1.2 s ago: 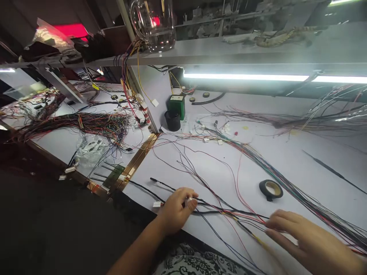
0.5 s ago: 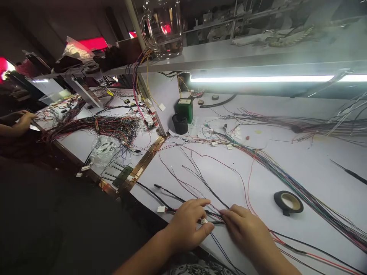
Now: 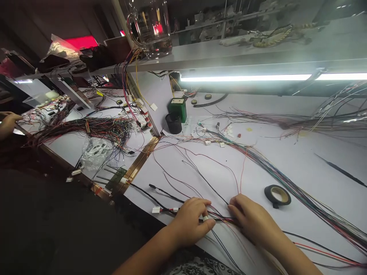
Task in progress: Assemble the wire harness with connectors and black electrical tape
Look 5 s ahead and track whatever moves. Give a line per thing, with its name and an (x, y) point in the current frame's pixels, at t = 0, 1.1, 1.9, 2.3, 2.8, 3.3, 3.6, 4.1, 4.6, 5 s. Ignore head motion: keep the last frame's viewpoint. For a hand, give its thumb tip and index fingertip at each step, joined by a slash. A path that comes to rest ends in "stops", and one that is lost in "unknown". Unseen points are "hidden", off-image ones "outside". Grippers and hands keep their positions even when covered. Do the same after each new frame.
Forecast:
small white connector: (201, 219) (190, 208) (174, 226) (163, 225) (169, 225) (172, 224) (173, 224) (174, 225) (177, 225) (179, 219)
black-taped branching wire harness: (231, 220) (234, 222) (231, 229) (227, 232) (231, 233) (233, 230) (234, 231) (235, 231) (237, 229) (234, 226)
left hand: (212, 223)/(207, 221) (188, 183)/(197, 186) (175, 220)/(172, 191) (176, 218)/(176, 208) (176, 216)/(177, 207) (178, 218)/(177, 209) (178, 218)/(177, 210) (180, 220)/(180, 213) stops
right hand: (232, 206)/(233, 212) (234, 201)/(231, 198) (192, 214)/(184, 203) (189, 212)/(182, 208) (191, 219)/(191, 222) (194, 220)/(186, 223) (191, 224)/(187, 225) (191, 223)/(190, 226) (193, 225)/(190, 226) (189, 224)/(185, 228)

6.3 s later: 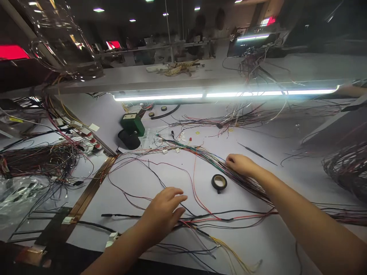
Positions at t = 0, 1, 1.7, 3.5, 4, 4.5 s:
red and blue wire set: (227, 163) (225, 161) (224, 154) (206, 180) (194, 194) (186, 190)
left hand: (182, 209)/(189, 199) (210, 166)/(217, 160) (217, 169)/(219, 168) (185, 167)/(213, 170) (179, 184)/(175, 191) (150, 165)/(153, 169)
right hand: (227, 162)/(227, 164) (231, 164)/(227, 161) (227, 151)/(224, 151) unknown

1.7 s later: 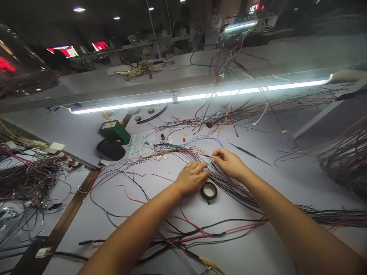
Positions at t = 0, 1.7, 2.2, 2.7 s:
red and blue wire set: (212, 160) (185, 203) (178, 215) (170, 208)
left hand: (206, 177)/(208, 175) (161, 188)/(196, 186) (161, 204)/(159, 209) (127, 184)/(134, 186)

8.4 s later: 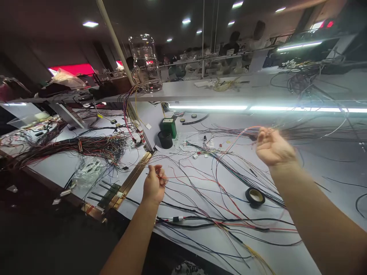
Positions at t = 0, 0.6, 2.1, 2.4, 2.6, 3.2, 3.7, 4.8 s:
red and blue wire set: (221, 187) (223, 193) (239, 192) (241, 192) (242, 193) (231, 191) stops
left hand: (152, 164)/(162, 167) (153, 163)/(163, 159) (237, 188)/(235, 182) (240, 189)/(233, 179) (242, 191)/(233, 179) (215, 174)/(210, 167) (210, 168)/(208, 172) (168, 156)/(171, 157)
right hand: (271, 132)/(264, 131) (232, 201)/(225, 196) (244, 193)/(240, 194) (246, 193)/(239, 188) (249, 191)/(242, 185) (242, 194)/(236, 192) (243, 192)/(239, 190) (244, 192)/(244, 191)

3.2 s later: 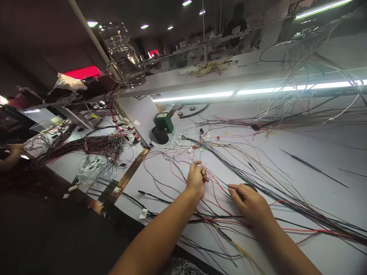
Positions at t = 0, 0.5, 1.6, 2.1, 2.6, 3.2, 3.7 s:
red and blue wire set: (221, 187) (221, 186) (221, 184) (216, 178) (222, 179) (219, 181) (220, 183)
left hand: (205, 170)/(201, 163) (200, 163)/(198, 167) (158, 153)/(162, 153) (162, 155)/(163, 153) (185, 171)/(189, 171) (203, 180)/(203, 180) (201, 161)/(203, 162)
right hand: (231, 191)/(227, 188) (233, 189)/(231, 186) (234, 188)/(236, 187) (233, 191)/(235, 189) (249, 179)/(248, 172) (229, 196)/(230, 198) (228, 197)/(227, 201)

